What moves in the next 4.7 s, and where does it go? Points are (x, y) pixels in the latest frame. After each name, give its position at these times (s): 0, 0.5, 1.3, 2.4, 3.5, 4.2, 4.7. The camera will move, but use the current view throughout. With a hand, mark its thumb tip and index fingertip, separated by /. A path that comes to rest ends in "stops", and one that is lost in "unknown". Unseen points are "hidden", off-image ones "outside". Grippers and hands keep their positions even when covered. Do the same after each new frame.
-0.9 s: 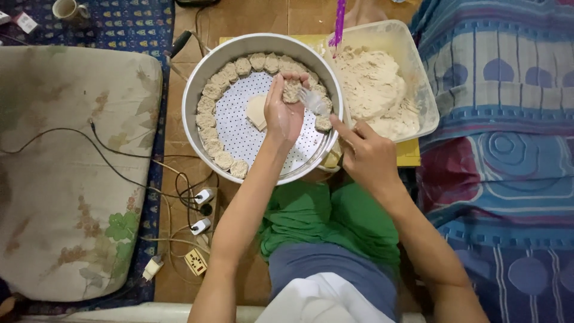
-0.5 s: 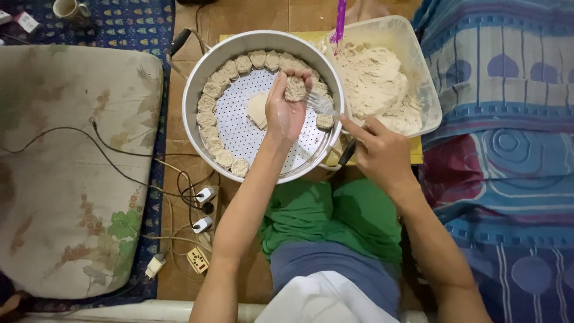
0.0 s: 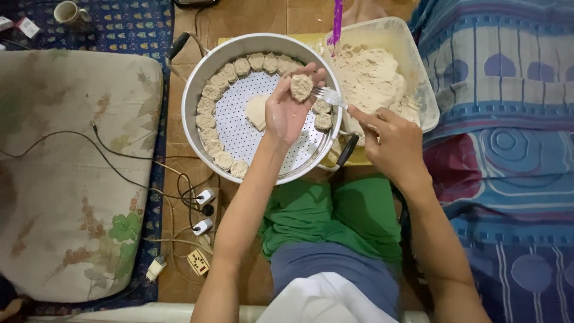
metal fork: (340, 102) (326, 108) (332, 103) (318, 109) (318, 111) (316, 113) (357, 75)
beige dumpling: (301, 87) (293, 92) (296, 80) (291, 94) (290, 94) (291, 94) (300, 129)
left hand: (288, 76)/(301, 68) (283, 79)/(292, 76) (284, 76)/(296, 64) (274, 75)/(291, 81) (276, 74)/(290, 80) (275, 74)/(289, 82) (305, 128)/(306, 128)
right hand: (366, 125)/(347, 113) (353, 131)/(333, 115) (361, 127)/(343, 107) (344, 133)/(324, 117) (348, 136)/(327, 119) (345, 135)/(322, 121) (366, 100)/(364, 81)

